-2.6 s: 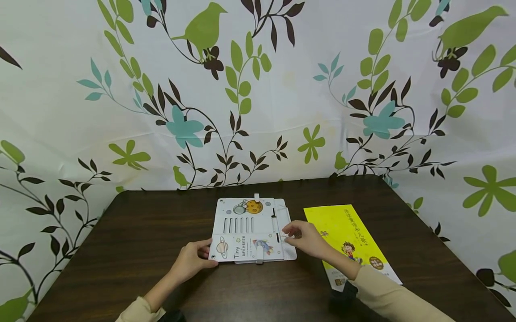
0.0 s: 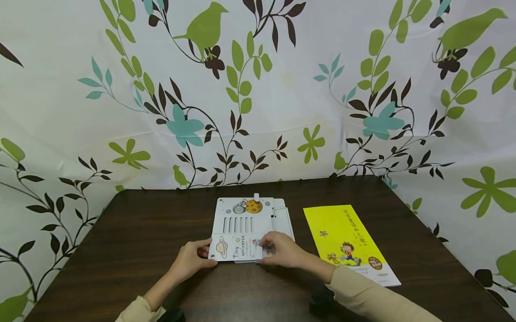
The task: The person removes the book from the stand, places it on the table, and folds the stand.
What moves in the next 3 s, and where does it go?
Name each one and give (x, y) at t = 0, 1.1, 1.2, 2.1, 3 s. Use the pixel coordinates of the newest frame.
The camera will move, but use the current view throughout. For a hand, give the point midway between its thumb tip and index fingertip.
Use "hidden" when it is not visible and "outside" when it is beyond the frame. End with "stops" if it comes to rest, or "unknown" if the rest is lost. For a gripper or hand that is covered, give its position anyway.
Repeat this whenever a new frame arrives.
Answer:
right hand: (257, 259) (256, 257) (256, 257) (261, 215) (256, 199)

